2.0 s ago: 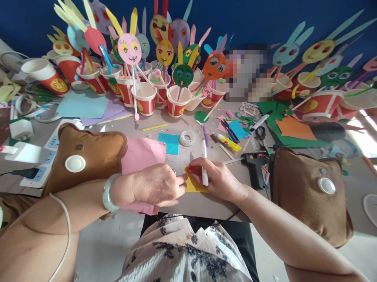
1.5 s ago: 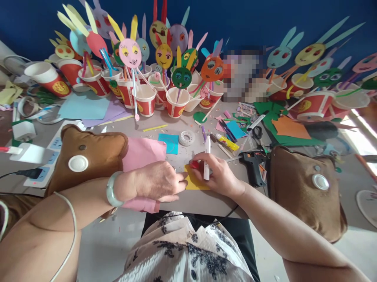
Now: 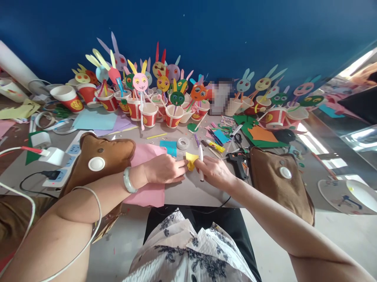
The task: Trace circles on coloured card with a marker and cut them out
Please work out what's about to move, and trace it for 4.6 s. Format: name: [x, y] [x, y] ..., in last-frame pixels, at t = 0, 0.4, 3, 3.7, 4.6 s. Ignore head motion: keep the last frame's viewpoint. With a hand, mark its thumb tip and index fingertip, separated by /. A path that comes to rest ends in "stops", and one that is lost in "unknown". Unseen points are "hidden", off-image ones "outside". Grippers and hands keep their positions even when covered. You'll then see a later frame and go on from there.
white marker pen: [201, 162] [225, 133] [209, 158] [205, 160] [204, 162]
small red bottle cap: hidden hidden [204, 165] [195, 165] [192, 167]
small yellow card piece: [191, 160] [215, 130] [215, 123] stops
orange card piece: [263, 134] [263, 134] hidden [193, 184] [195, 186]
left hand: [185, 176]/[186, 170] [181, 170]/[178, 172] unknown
right hand: [202, 166]/[200, 170] [221, 139]/[218, 139] [200, 165]/[207, 165] [192, 167]/[198, 165] [193, 172]/[194, 166]

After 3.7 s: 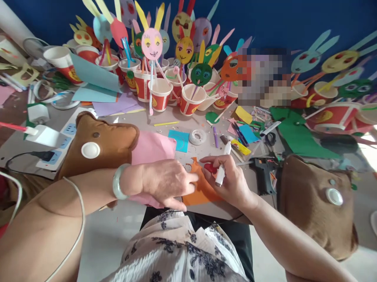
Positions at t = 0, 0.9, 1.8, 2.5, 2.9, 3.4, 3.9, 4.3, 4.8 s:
white marker pen: [223, 164] [222, 166] [221, 164] [221, 164] [220, 165] [236, 162] [224, 165] stops
small red bottle cap: [209, 168] [204, 169] [198, 166] stops
left hand: [186, 206]/[179, 189] [185, 207]/[176, 200] [179, 196]/[170, 200] [182, 199]/[175, 199] [182, 173]/[180, 178] [173, 181]/[176, 183] [178, 185]/[181, 186] [182, 179]/[184, 179] unknown
right hand: [205, 169]/[213, 169] [204, 174]/[207, 169] [201, 171]/[211, 171] [199, 170]/[211, 170] [203, 169]/[210, 170] [217, 166]/[224, 165] [204, 172]/[213, 169] stops

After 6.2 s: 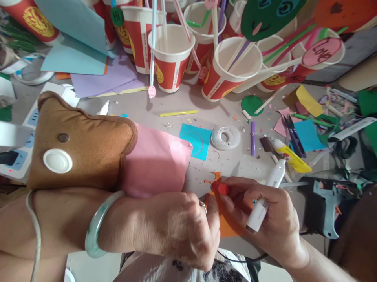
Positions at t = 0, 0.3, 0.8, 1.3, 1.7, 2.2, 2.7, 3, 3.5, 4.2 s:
white marker pen: [266, 195] [266, 195] [267, 194] [349, 218] [261, 193] [262, 193] [262, 195] [262, 195] [260, 194] [375, 206]
left hand: [199, 218]/[198, 215] [207, 218]/[211, 205] [193, 211]/[196, 206] [188, 210]/[194, 210] [191, 211]/[192, 211] [201, 223]/[195, 220] [206, 226]/[195, 220] [201, 219]/[193, 217] [193, 214]/[191, 218] [192, 213]/[189, 212]
right hand: [224, 195]/[245, 197] [225, 198]/[244, 198] [225, 194]/[244, 195] [270, 203]/[322, 221] [231, 199]/[242, 197] [228, 197]/[244, 197] [228, 196]/[244, 196] [225, 196]/[241, 195] [225, 194]/[239, 192] [308, 193]/[269, 173]

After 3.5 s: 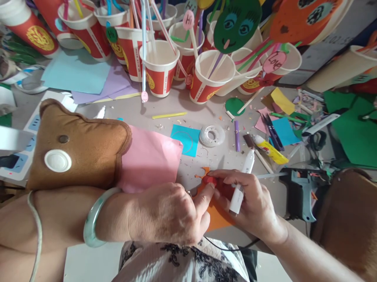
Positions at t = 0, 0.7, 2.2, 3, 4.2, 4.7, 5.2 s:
white marker pen: [242, 183] [312, 177] [234, 192] [235, 191] [237, 191] [267, 189] [227, 151]
left hand: [185, 205]/[184, 210] [185, 206]/[182, 206] [182, 207]/[184, 212] [188, 209]/[187, 207] [186, 208]/[202, 195] [185, 208]/[185, 206] [187, 207]/[183, 210]
right hand: [214, 186]/[224, 182] [268, 173]/[243, 161] [218, 193]/[208, 176] [215, 196]/[211, 174] [219, 185]/[214, 173] [236, 177]/[228, 163] [209, 164]/[208, 168]

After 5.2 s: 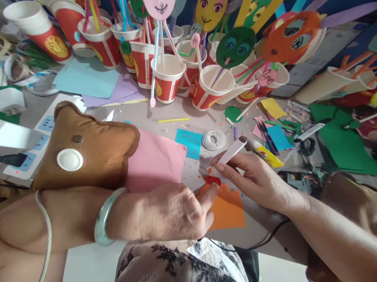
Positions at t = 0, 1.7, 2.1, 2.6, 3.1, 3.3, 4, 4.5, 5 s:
white marker pen: [230, 154] [269, 197] [241, 217] [247, 216] stops
left hand: [193, 207]/[189, 211] [200, 218]/[187, 212] [193, 206]/[186, 210] [195, 208]/[187, 206] [195, 205]/[187, 206] [196, 206]/[188, 206] [198, 202]/[190, 206] [198, 204]/[194, 204] [196, 202]/[191, 206]
right hand: [214, 165]/[212, 170] [252, 187]/[240, 181] [236, 210]/[226, 207] [240, 209]/[228, 201] stops

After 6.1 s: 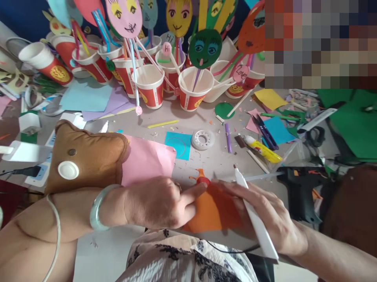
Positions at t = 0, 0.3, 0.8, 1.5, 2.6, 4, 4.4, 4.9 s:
white marker pen: [256, 214] [274, 186] [211, 155] [216, 157] [242, 182] [215, 230] [200, 216] [201, 219]
right hand: [231, 213]/[225, 183] [239, 179]/[225, 174] [193, 162]/[202, 172] [197, 164]/[205, 168] [215, 178]/[221, 183] [206, 221]/[196, 213] [189, 216]/[191, 200] [190, 217]/[194, 206]

